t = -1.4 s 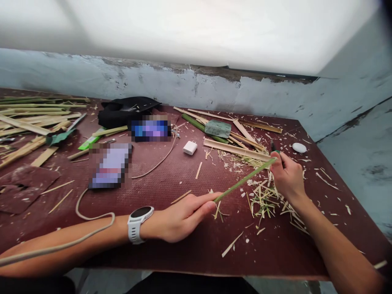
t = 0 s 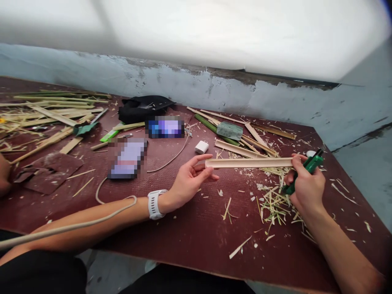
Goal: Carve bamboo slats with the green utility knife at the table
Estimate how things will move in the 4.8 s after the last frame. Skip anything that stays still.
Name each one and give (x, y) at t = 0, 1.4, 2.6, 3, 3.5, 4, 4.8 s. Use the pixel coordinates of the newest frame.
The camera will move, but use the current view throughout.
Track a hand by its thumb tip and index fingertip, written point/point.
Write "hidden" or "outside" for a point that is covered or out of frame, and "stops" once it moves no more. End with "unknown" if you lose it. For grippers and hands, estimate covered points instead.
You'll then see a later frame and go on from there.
split bamboo slat: (249, 163) (202, 180) (187, 217) (185, 215) (184, 212) (183, 226) (181, 210)
green utility knife: (304, 171) (255, 187) (247, 178) (238, 182) (242, 181) (282, 153) (252, 162)
left hand: (216, 169)/(213, 157) (206, 154)/(208, 156) (219, 188)/(218, 185) (218, 186)/(220, 181) (218, 187)/(220, 176) (221, 198)/(229, 187) (214, 179)/(214, 171)
right hand: (293, 156)/(295, 157) (244, 196)/(245, 180) (240, 181)/(244, 178) (228, 184)/(241, 186) (232, 184)/(245, 185) (265, 152)/(274, 163) (249, 169)/(241, 166)

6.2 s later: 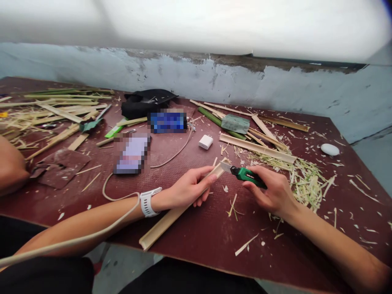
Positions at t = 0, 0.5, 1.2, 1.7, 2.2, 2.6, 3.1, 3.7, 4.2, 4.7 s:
split bamboo slat: (183, 205) (187, 211) (190, 210) (186, 199) (185, 198) (189, 205) (188, 218) (190, 220) (192, 208) (194, 211)
green utility knife: (247, 176) (248, 174) (251, 182) (252, 169) (253, 166) (256, 175) (254, 176) (250, 183) (292, 149) (256, 185)
left hand: (219, 177)/(223, 172) (221, 184)/(227, 177) (223, 189)/(228, 172) (223, 176)/(228, 165) (223, 176)/(229, 167) (224, 178)/(232, 176) (222, 182)/(236, 186) (222, 189)/(235, 182) (221, 182)/(226, 168) (224, 186)/(239, 185)
right hand: (243, 183)/(245, 173) (243, 178)/(241, 167) (238, 183)/(253, 187) (240, 171)/(255, 172) (243, 166)/(255, 169) (243, 176)/(256, 182) (244, 176)/(245, 171) (240, 182)/(241, 180) (278, 146)/(277, 156) (245, 185)/(245, 183)

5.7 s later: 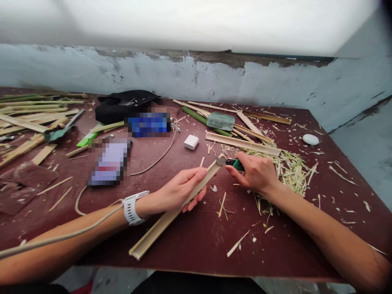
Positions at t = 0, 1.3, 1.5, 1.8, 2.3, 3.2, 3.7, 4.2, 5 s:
split bamboo slat: (179, 206) (175, 207) (172, 213) (173, 209) (174, 205) (175, 207) (177, 209) (179, 217) (178, 209)
green utility knife: (237, 165) (238, 173) (241, 172) (238, 166) (240, 166) (238, 170) (244, 167) (237, 177) (240, 164)
left hand: (211, 173)/(205, 189) (208, 186)/(213, 188) (209, 184)/(209, 194) (209, 178)/(206, 188) (210, 179)/(211, 184) (208, 183)/(213, 184) (210, 185)/(215, 191) (210, 190)/(219, 177) (209, 180)/(217, 173)
right hand: (227, 167)/(239, 165) (227, 177)/(241, 179) (227, 175)/(242, 174) (226, 169)/(241, 169) (227, 169)/(242, 169) (225, 173)/(240, 173) (235, 167)/(249, 174) (226, 179)/(239, 183) (228, 165)/(242, 167)

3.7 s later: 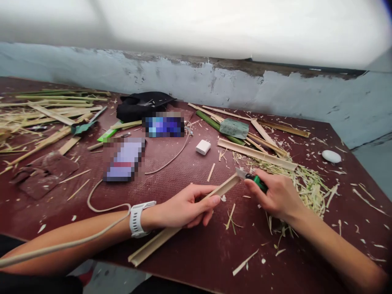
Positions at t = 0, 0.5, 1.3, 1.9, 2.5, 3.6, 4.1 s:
split bamboo slat: (186, 218) (187, 226) (186, 218) (189, 220) (189, 219) (188, 215) (183, 211)
green utility knife: (257, 181) (249, 190) (251, 176) (248, 192) (254, 183) (252, 185) (256, 176)
left hand: (221, 197)/(225, 202) (221, 202)/(229, 188) (220, 192)/(227, 183) (220, 201)/(227, 185) (219, 199)/(224, 182) stops
right hand: (247, 180)/(261, 188) (237, 192)/(250, 197) (240, 177)/(253, 180) (235, 194)/(245, 198) (241, 184)/(256, 188) (239, 185)/(251, 190) (245, 179)/(259, 182)

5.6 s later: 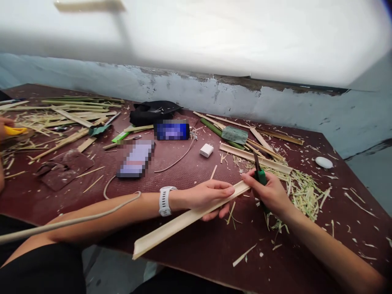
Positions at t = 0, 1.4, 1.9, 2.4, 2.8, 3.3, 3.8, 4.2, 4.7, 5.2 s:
split bamboo slat: (193, 216) (191, 197) (190, 199) (189, 198) (188, 199) (188, 200) (187, 198) (189, 197) (191, 200) (194, 197)
green utility knife: (261, 176) (253, 191) (253, 190) (251, 194) (252, 193) (251, 189) (255, 177) (257, 183) (254, 189) (256, 176)
left hand: (238, 189)/(240, 202) (227, 187)/(235, 185) (226, 190)/(236, 182) (226, 192)/(236, 187) (227, 194)/(237, 185) (227, 192)/(236, 187) (229, 181)/(231, 185) (226, 184)/(233, 179) (229, 192)/(235, 191) (234, 180)/(234, 185)
right hand: (242, 176)/(246, 182) (240, 193)/(253, 196) (240, 191)/(255, 192) (240, 195)/(253, 197) (241, 196)/(254, 197) (240, 192)/(253, 193) (243, 181)/(258, 183) (245, 185)/(258, 188) (241, 190)/(254, 192) (243, 178)/(259, 182)

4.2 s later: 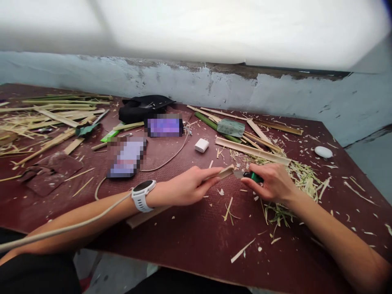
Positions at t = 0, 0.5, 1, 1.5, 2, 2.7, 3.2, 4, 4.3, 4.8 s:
split bamboo slat: (182, 196) (184, 199) (187, 196) (185, 188) (187, 200) (182, 202) (185, 199) (187, 196) (183, 201) (175, 211)
green utility knife: (254, 177) (251, 183) (253, 169) (254, 169) (251, 186) (254, 180) (260, 178) (259, 174) (257, 171) (278, 161)
left hand: (221, 180)/(229, 174) (224, 189)/(231, 187) (229, 176)/(230, 181) (215, 176)/(223, 166) (225, 189)/(234, 186) (224, 189)/(229, 186) (227, 187)/(234, 180) (224, 182)/(229, 174) (225, 178)/(227, 180) (222, 185)/(226, 188)
right hand: (242, 179)/(256, 181) (238, 186)/(252, 186) (239, 173)/(257, 175) (243, 171)/(257, 175) (238, 191)/(252, 191) (241, 183)/(257, 184) (245, 181)/(262, 183) (244, 178)/(260, 180) (243, 174)/(259, 178) (263, 160)/(273, 172)

